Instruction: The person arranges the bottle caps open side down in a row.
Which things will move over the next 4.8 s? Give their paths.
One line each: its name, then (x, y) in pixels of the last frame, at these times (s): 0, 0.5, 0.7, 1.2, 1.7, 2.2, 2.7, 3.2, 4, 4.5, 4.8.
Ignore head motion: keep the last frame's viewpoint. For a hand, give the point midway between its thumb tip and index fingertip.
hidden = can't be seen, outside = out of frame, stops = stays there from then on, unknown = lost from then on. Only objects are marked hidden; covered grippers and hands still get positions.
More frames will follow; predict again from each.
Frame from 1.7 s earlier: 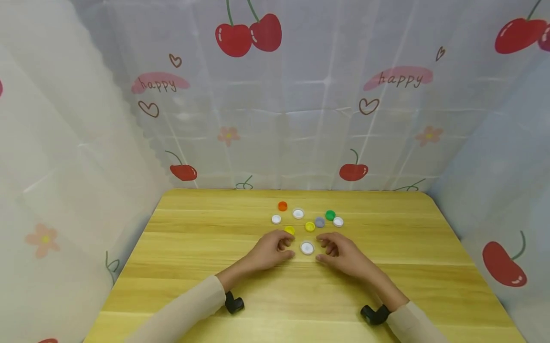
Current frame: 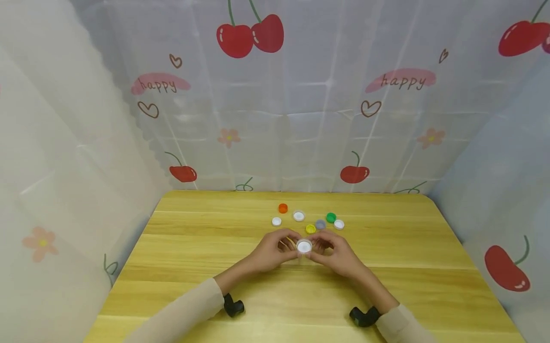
left hand: (304, 249) (304, 242) (304, 243) (302, 246) (301, 250) (291, 242) (291, 244) (293, 248) stops

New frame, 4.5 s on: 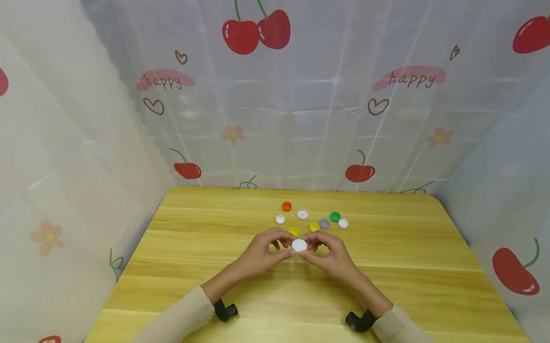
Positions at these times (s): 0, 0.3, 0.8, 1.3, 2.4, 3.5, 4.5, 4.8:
large white bottle cap: (299, 245) (298, 246) (278, 252) (245, 259) (236, 264) hidden hidden hidden
left hand: (299, 247) (297, 248) (277, 255) (246, 262) (237, 267) (284, 236) (295, 236) (295, 239)
right hand: (304, 249) (302, 249) (280, 257) (248, 263) (236, 268) (300, 236) stops

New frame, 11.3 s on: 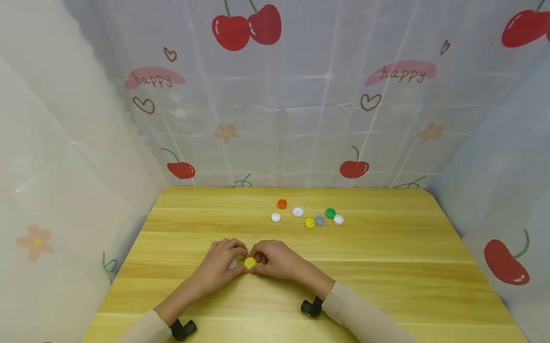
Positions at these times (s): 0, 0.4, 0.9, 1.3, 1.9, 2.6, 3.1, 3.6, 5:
small white bottle cap with green print: (276, 217) (276, 217) (276, 217) (276, 217) (273, 220) (273, 224) (283, 233) (290, 249) (289, 251)
left hand: (251, 265) (251, 265) (261, 246) (271, 218) (274, 221) (276, 227) (284, 235) (289, 251) (285, 253)
right hand: (253, 265) (253, 265) (269, 241) (280, 222) (277, 222) (278, 227) (289, 235) (295, 252) (293, 252)

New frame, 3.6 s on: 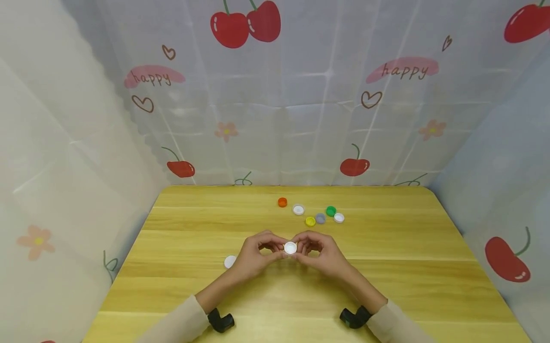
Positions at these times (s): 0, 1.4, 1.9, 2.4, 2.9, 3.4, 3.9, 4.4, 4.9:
small white bottle cap with green print: (290, 248) (289, 250) (291, 249) (292, 251) (290, 252) (288, 251) (285, 252) (274, 259) (266, 262)
left hand: (290, 249) (285, 252) (287, 251) (289, 252) (289, 254) (288, 253) (285, 254) (275, 263) (267, 264)
right hand: (295, 250) (293, 251) (299, 248) (298, 251) (295, 252) (293, 254) (290, 255) (278, 263) (269, 263)

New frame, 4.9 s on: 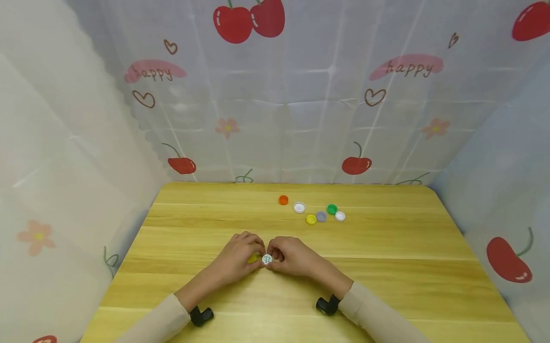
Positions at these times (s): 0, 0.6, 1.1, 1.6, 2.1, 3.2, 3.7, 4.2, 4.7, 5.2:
orange bottle cap: (284, 200) (284, 200) (284, 200) (284, 200) (283, 204) (294, 220) (293, 233) (294, 242) stops
left hand: (268, 261) (269, 261) (276, 225) (282, 203) (285, 206) (294, 223) (293, 237) (291, 244) stops
right hand: (270, 261) (269, 260) (287, 224) (288, 204) (286, 206) (297, 222) (298, 237) (299, 245) stops

